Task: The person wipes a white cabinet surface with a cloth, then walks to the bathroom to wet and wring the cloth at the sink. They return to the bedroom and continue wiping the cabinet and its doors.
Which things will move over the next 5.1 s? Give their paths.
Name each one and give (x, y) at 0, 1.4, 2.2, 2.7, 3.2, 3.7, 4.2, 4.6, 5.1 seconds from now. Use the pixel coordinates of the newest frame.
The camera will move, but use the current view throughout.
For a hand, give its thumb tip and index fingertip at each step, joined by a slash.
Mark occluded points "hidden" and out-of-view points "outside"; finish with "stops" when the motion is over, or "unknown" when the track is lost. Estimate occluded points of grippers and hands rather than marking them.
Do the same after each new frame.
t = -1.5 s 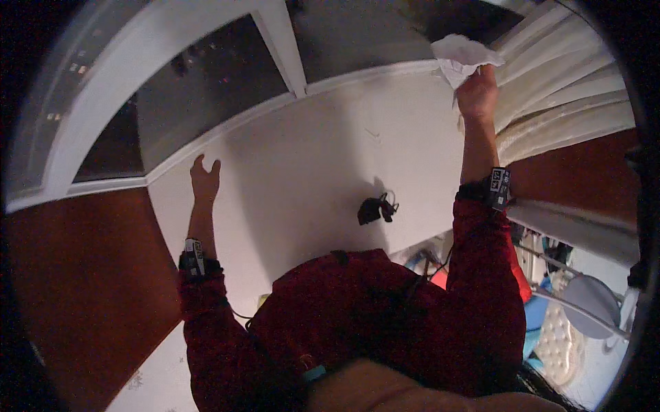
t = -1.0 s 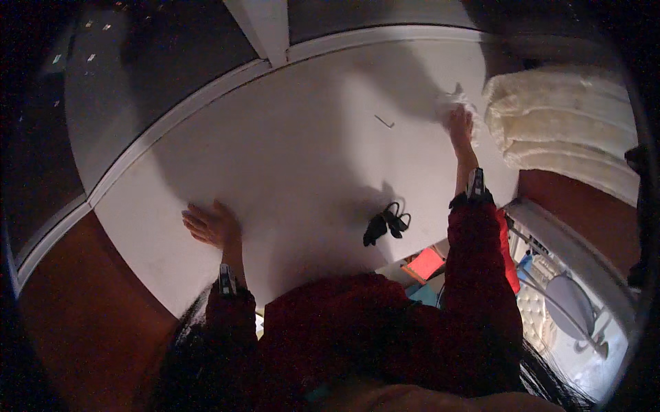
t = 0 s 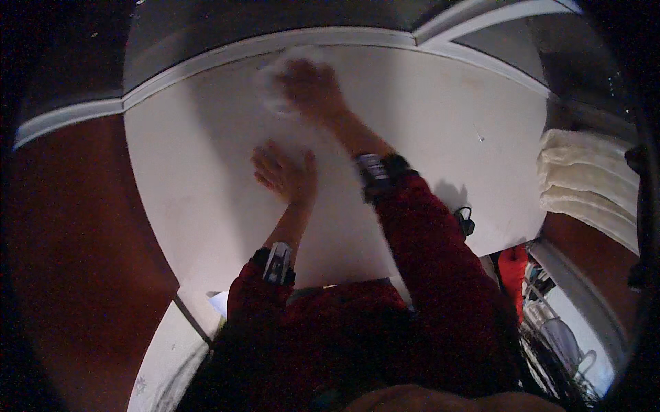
white wiping cloth: (280, 82) (161, 151) (299, 156) (232, 230) (402, 81) (351, 80) (423, 62) (190, 76) (172, 103)
left hand: (303, 156)/(268, 144) (198, 245)/(182, 244) (219, 251)/(207, 242) (199, 215)/(179, 211) (195, 213)/(174, 208) (198, 211)/(178, 207) (197, 213)/(181, 209) (209, 211)/(188, 206) (202, 211)/(184, 206)
right hand: (301, 92)/(296, 73) (166, 178)/(157, 160) (306, 185)/(295, 165) (217, 230)/(206, 213) (385, 85)/(402, 84) (344, 93)/(346, 85) (400, 44)/(408, 47) (173, 97)/(167, 84) (184, 102)/(173, 97)

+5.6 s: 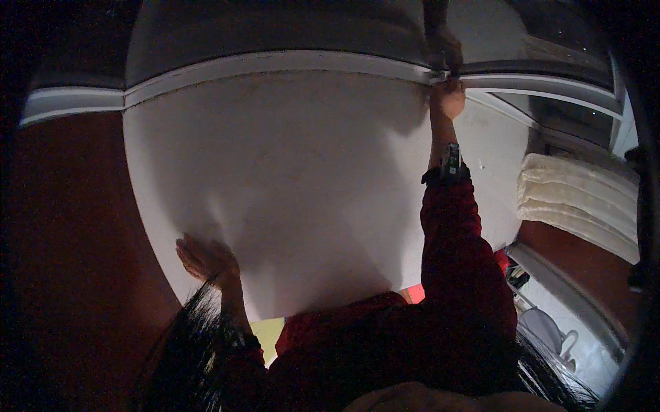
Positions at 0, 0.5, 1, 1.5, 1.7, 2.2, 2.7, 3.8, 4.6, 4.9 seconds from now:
white wiping cloth: (444, 77) (348, 67) (183, 74) (435, 119) (408, 115) (356, 269) (498, 223) (492, 222) (510, 150) (467, 153)
small black clip holder: (464, 236) (464, 236) (464, 236) (464, 236) (464, 236) (464, 236) (466, 240) (386, 121) stops
left hand: (210, 241)/(185, 240) (214, 236)/(191, 231) (227, 220)/(200, 214) (226, 223)/(200, 218) (222, 224)/(196, 217) (190, 219)/(166, 219) (462, 246)/(474, 229) (463, 163)/(467, 154) (406, 142)/(398, 124) (411, 142)/(403, 124)
right hand: (442, 79)/(447, 77) (322, 57)/(317, 56) (156, 105)/(150, 91) (408, 97)/(426, 88) (365, 110)/(389, 95) (352, 293)/(341, 288) (500, 226)/(500, 219) (478, 219)/(491, 214) (497, 138)/(507, 135) (443, 177)/(452, 155)

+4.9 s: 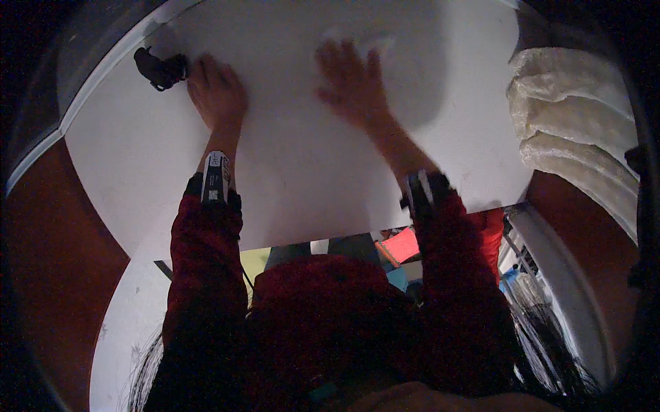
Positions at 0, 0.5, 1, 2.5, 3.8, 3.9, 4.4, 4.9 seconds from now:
white wiping cloth: (361, 47) (450, 139) outside (523, 5) outside outside (544, 54) outside
left hand: (228, 66)/(208, 54) (227, 67)/(208, 55) (224, 70)/(203, 60) (210, 82)/(191, 71) (219, 77)/(200, 63) (216, 77)/(197, 64) (211, 80)/(191, 68) (219, 70)/(197, 59)
right hand: (323, 91)/(325, 57) (457, 153)/(456, 138) outside (507, 0)/outside (442, 6)/outside (480, 10)/outside (535, 58)/(536, 48) outside

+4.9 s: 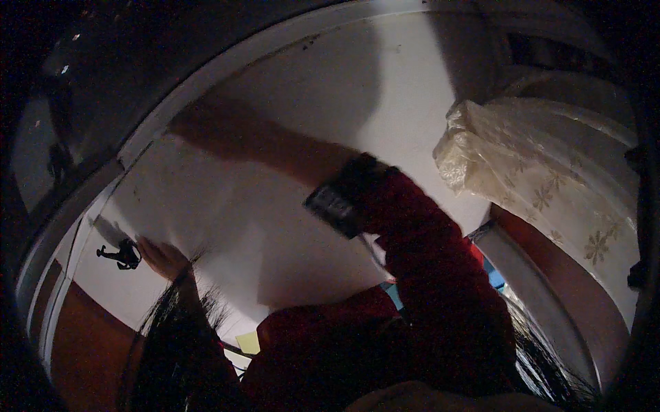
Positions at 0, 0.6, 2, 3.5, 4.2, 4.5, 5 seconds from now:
white wiping cloth: (180, 122) hidden hidden hidden (495, 192) (513, 163) (489, 178)
left hand: (159, 243)/(142, 236) (156, 243)/(142, 237) (166, 245)/(156, 240) (165, 237)/(142, 234) (170, 231)/(149, 226) (162, 228)/(143, 222) (158, 232)/(141, 226)

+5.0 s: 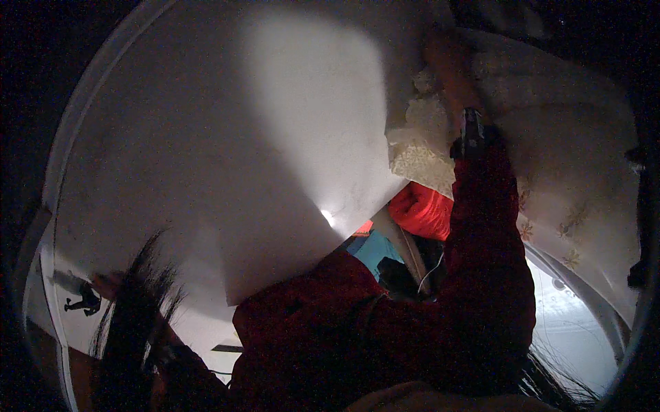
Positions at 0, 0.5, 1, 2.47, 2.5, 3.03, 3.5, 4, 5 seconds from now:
white wiping cloth: (407, 76) (374, 106) (329, 185) (425, 112) (425, 115) (433, 129) (353, 152) (404, 114) (393, 134)
left hand: (106, 269)/(93, 271) (105, 264)/(92, 265) (100, 245)/(88, 246) (122, 224)/(106, 225) (124, 223)/(106, 225) (130, 213)/(110, 213) (129, 216)/(108, 216) (128, 214)/(106, 218) (162, 249)/(158, 241)
right hand: (426, 40)/(431, 36) (369, 118)/(372, 103) (329, 191)/(328, 180) (409, 117)/(412, 108) (406, 121)/(410, 112) (422, 126)/(422, 127) (348, 175)/(352, 162) (397, 124)/(405, 113) (386, 145)/(395, 134)

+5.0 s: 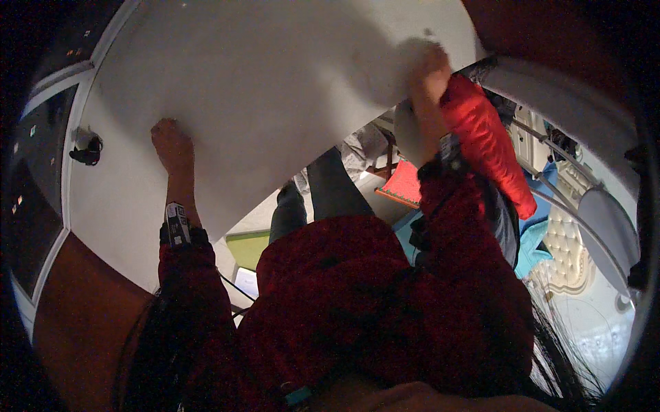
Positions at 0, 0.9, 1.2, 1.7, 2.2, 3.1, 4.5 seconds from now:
white wiping cloth: (429, 43) (403, 21) (265, 110) (256, 201) (256, 198) (252, 190) (242, 168)
small thin stick: hidden hidden (267, 209) (254, 212) (238, 216) hidden (257, 253)
left hand: (174, 130)/(172, 121) (258, 244)/(260, 242) (265, 203)/(265, 209) (252, 195)/(262, 187) (255, 220)/(262, 212) (251, 225)/(252, 216) (262, 256)/(267, 250)
right hand: (422, 54)/(432, 46) (390, 34)/(397, 23) (278, 128)/(261, 114) (275, 206)/(262, 201) (260, 189)/(251, 188) (251, 182)/(244, 178) (251, 184)/(236, 176)

